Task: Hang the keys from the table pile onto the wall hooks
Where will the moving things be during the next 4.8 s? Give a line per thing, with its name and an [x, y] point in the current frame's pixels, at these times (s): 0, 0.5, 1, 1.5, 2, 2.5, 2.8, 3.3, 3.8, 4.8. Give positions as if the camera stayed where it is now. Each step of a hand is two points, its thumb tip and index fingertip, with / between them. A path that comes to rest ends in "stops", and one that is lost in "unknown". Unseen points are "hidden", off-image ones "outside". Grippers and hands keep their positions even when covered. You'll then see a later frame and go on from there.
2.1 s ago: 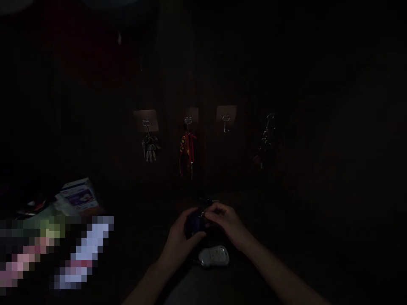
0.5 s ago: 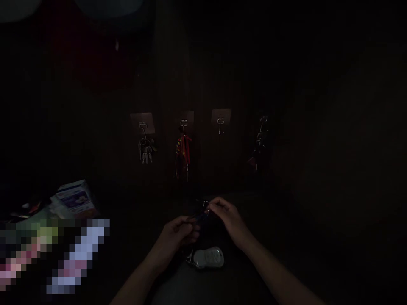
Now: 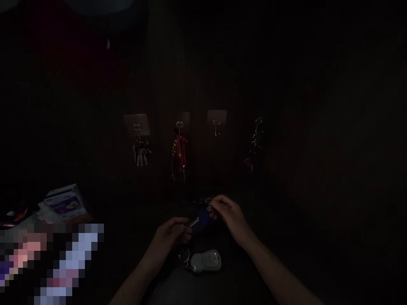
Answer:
blue-headed key on ring: [202, 218] [232, 193] [258, 159] [258, 148] stops
small black key bunch: [200, 201] [200, 201] [200, 201] [200, 201] [200, 201] [200, 201] [200, 201] [200, 201] [200, 201] [197, 221]
left hand: [185, 223]/[188, 221] [172, 217]/[173, 216] [174, 220]/[176, 217] [173, 220]/[176, 218] [173, 220]/[176, 219] [174, 223]/[177, 220] [174, 224]/[177, 221] [172, 222]/[175, 219] [171, 222]/[175, 219] [190, 231]/[193, 218]
right hand: [212, 201]/[211, 206] [237, 183]/[235, 187] [268, 145]/[266, 148] [263, 133]/[263, 136] [264, 143]/[262, 143] [251, 174]/[247, 172] [235, 193]/[230, 193] [209, 220]/[203, 220] [204, 219]/[198, 210] [208, 217]/[198, 209]

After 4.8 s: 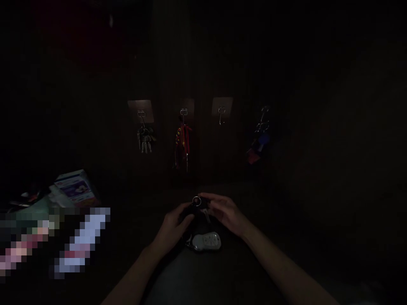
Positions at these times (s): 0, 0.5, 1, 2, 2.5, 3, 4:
small black key bunch: [199, 207] [193, 207] [196, 210] [221, 187] [229, 162] [223, 135] [219, 134]
left hand: [192, 215]/[195, 204] [189, 207]/[191, 202] [195, 213]/[197, 208] [175, 206]/[177, 205] [177, 208]/[181, 209] stops
right hand: [211, 202]/[201, 195] [201, 208]/[198, 201] [202, 208]/[200, 207] [225, 177]/[225, 181] [231, 151]/[230, 154] [229, 122]/[227, 125] [224, 147]/[222, 145]

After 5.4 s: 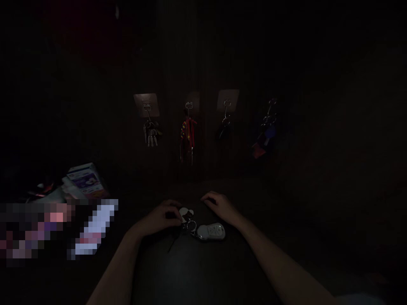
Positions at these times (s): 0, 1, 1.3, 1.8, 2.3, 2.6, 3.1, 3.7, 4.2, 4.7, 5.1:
black key with long blade: [176, 235] [174, 207] [181, 207] [187, 206] [194, 207] [196, 203] [195, 204] [206, 195] [218, 186] [231, 157] [232, 130]
left hand: [183, 224]/[183, 224] [173, 192]/[174, 198] [180, 193]/[181, 198] [184, 197]/[185, 199] [193, 202]/[195, 209] [192, 200]/[193, 209] [193, 200]/[198, 208] [193, 201]/[197, 204] [187, 196]/[191, 202] [175, 189]/[177, 191] [175, 189]/[178, 193]
right hand: [205, 201]/[200, 202] [202, 197]/[198, 198] [192, 209]/[194, 202] [196, 199]/[196, 198] [196, 195]/[199, 197] [198, 190]/[196, 198] [194, 196]/[192, 198] [208, 181]/[207, 185] [217, 174]/[214, 177] [232, 147]/[228, 149] [236, 117]/[234, 114]

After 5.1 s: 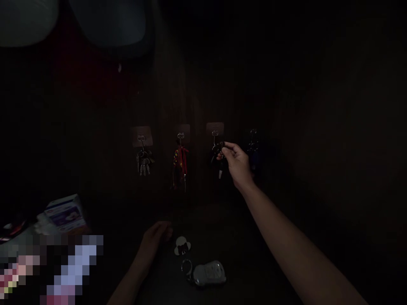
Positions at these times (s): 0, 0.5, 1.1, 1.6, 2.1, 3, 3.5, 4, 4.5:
gray remote fob with charm keyring: [203, 270] [203, 270] [203, 270] [203, 270] [203, 270] [204, 274] [203, 274] [201, 269] [199, 263]
left hand: [167, 221]/[170, 225] [168, 222]/[171, 225] [170, 223]/[173, 227] [170, 224]/[173, 226] [171, 227]/[174, 228] [181, 243]/[186, 243] [185, 270]/[192, 269] [185, 242]/[185, 244] [186, 235]/[185, 237]
right hand: [223, 148]/[221, 144] [216, 149]/[218, 145] [222, 152]/[221, 152] [218, 155]/[217, 152] [215, 178]/[218, 171] [207, 236]/[202, 234] [206, 237]/[201, 237] [201, 233]/[196, 234] [193, 236]/[190, 234]

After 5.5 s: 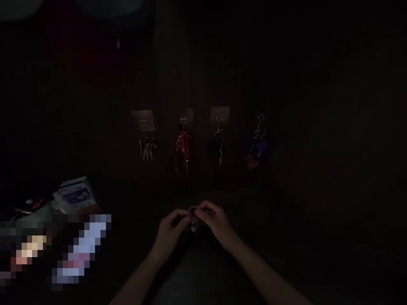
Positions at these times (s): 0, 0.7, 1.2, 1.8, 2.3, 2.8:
gray remote fob with charm keyring: [193, 225] [193, 226] [201, 214] [216, 183] [223, 155] [221, 148]
left hand: [191, 216]/[192, 217] [188, 212]/[189, 222] [178, 208]/[181, 217] [185, 214]/[187, 222] stops
right hand: [195, 210]/[197, 216] [194, 211]/[194, 213] [205, 199]/[205, 204] [221, 170]/[221, 174] [229, 140]/[228, 143] [226, 128]/[226, 131]

